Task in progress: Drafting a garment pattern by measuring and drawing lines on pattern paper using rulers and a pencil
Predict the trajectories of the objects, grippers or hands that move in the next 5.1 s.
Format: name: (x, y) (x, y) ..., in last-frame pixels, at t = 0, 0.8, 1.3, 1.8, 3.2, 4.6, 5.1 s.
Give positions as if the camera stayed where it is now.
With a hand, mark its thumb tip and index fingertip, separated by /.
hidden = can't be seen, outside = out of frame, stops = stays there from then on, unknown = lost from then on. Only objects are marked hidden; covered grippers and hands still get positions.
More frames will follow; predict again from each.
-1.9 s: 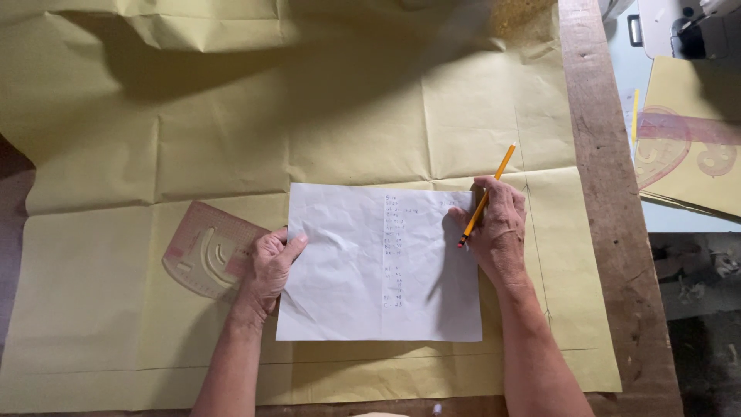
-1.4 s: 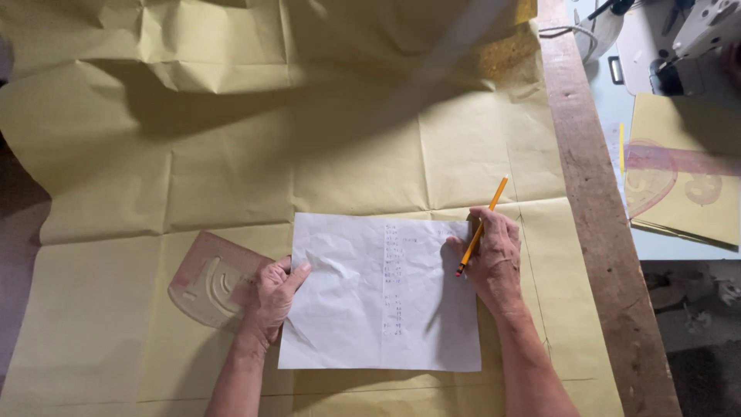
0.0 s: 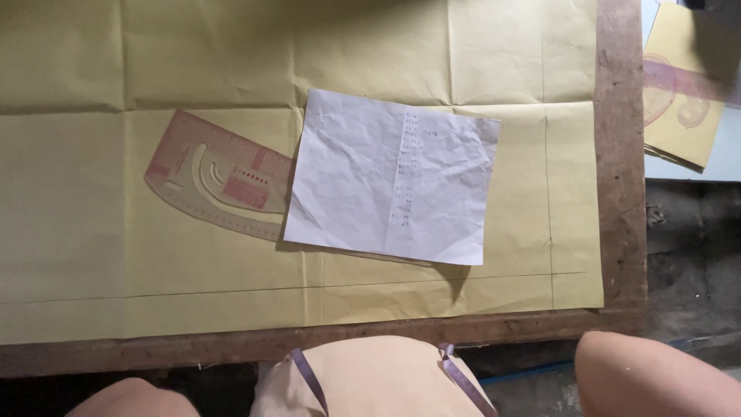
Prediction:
white measurement sheet: (394, 177) (394, 177) (394, 177) (394, 177) (375, 157) (368, 156) (369, 155)
yellow pencil: hidden hidden hidden (621, 171) (496, 161) (488, 163) (488, 163)
left hand: (154, 122)/(136, 100) (174, 212)/(160, 193) (353, 332)/(339, 288) (330, 163)/(311, 138) (343, 185)/(301, 127) (406, 179)/(383, 111) (406, 179)/(382, 109)
right hand: (563, 197)/(576, 183) (545, 207)/(550, 189) (575, 160)/(572, 136) (580, 162)/(566, 134) (478, 134)/(478, 114) (469, 134)/(470, 116) (470, 133)/(470, 115)

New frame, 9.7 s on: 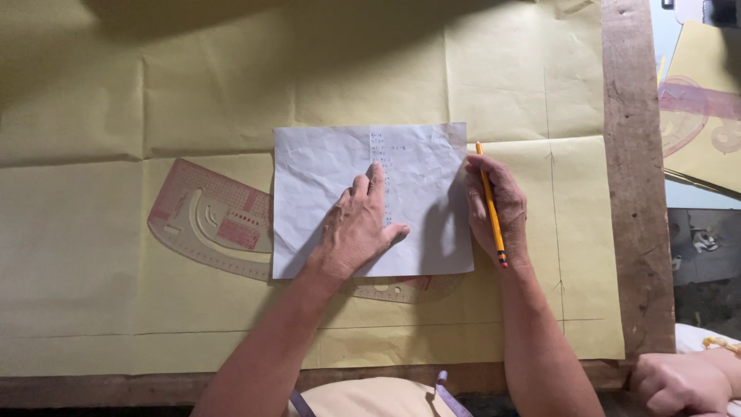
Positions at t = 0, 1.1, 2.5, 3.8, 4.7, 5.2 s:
white measurement sheet: (372, 199) (367, 210) (364, 218) stops
yellow pencil: (491, 204) (575, 169) (577, 144) (575, 149) stops
left hand: (408, 225)/(377, 163) (413, 235)/(386, 162) (413, 240)/(385, 170) stops
right hand: (470, 176)/(470, 158) (553, 130)/(544, 130) (545, 108)/(540, 126) (545, 112)/(539, 128) stops

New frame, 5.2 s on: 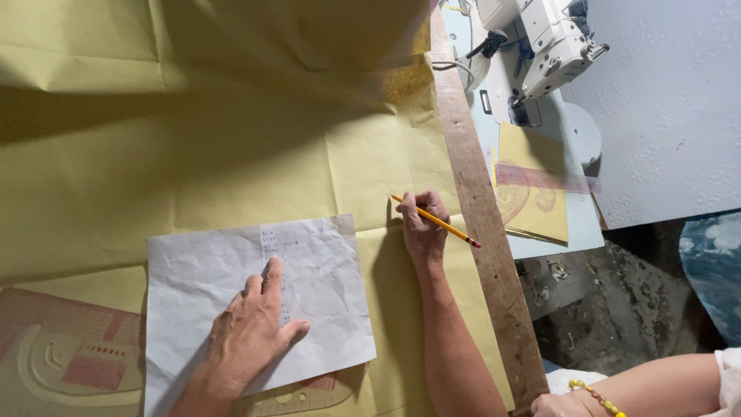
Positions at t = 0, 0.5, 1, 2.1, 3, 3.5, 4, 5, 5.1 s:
yellow pencil: (435, 221) (436, 220) (451, 221) (449, 220) (439, 218) (438, 219) (433, 222) (428, 222) (427, 223)
right hand: (408, 194)/(407, 208) (410, 195)/(409, 208) (427, 191)/(425, 202) (420, 192)/(421, 210) (413, 190)/(413, 206) (417, 190)/(414, 196) (410, 197)/(407, 210) (404, 197)/(403, 210) (401, 199)/(400, 209)

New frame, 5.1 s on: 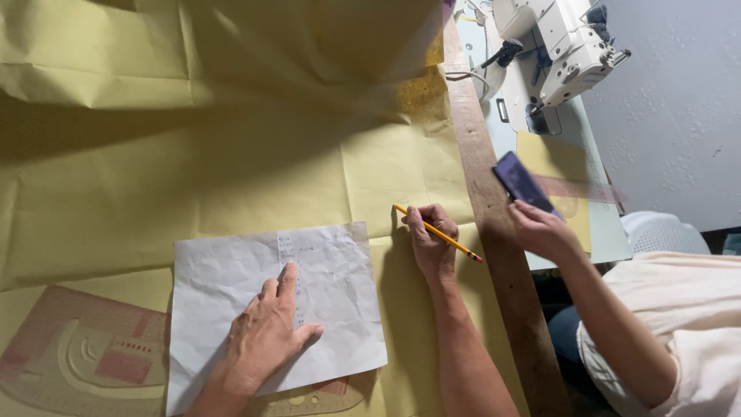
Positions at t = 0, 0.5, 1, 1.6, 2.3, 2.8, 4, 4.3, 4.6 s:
white measurement sheet: (276, 315) (275, 315) (275, 313) (275, 313) (278, 310) (276, 309) (281, 309) (283, 309) (289, 307)
yellow pencil: (438, 233) (448, 233) (447, 232) (444, 227) (442, 223) (442, 224) (523, 236) (515, 246) (521, 251)
black smartphone: (526, 188) (526, 188) (526, 188) (526, 188) (526, 188) (526, 188) (485, 218) stops
right hand: (412, 209)/(411, 219) (428, 205)/(422, 214) (427, 204)/(423, 215) (423, 200)/(420, 210) (421, 198)/(419, 207) (421, 199)/(418, 205) (497, 227)/(518, 218) (486, 248)/(513, 229) (490, 248)/(524, 232)

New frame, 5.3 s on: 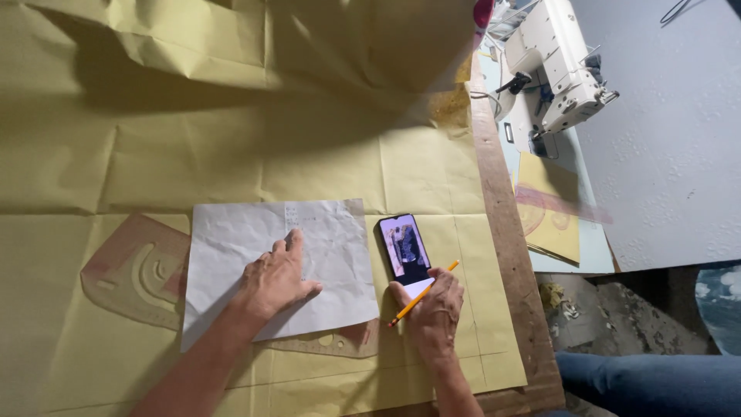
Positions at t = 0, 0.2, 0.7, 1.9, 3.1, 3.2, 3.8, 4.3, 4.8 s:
yellow pencil: (423, 294) (429, 300) (422, 258) (421, 266) (425, 257) (442, 253) (425, 306) (419, 308) (396, 229)
black smartphone: (408, 255) (398, 261) (398, 258) (398, 258) (398, 258) (398, 258) (403, 260) (404, 262) (381, 200)
left hand: (320, 286)/(294, 233) (322, 284)/(296, 232) (319, 279)/(294, 230) (321, 277)/(297, 227) (323, 275)/(299, 226) (323, 276)/(299, 227) (328, 282)/(302, 230) (329, 286)/(299, 225) (310, 337)/(289, 272)
right hand: (391, 284)/(432, 272) (414, 281)/(423, 270) (398, 250)/(409, 239) (399, 292)/(415, 249) (402, 275)/(419, 238) (413, 258)/(438, 227) (389, 309)/(428, 284) (387, 311)/(424, 288) (366, 234)/(402, 212)

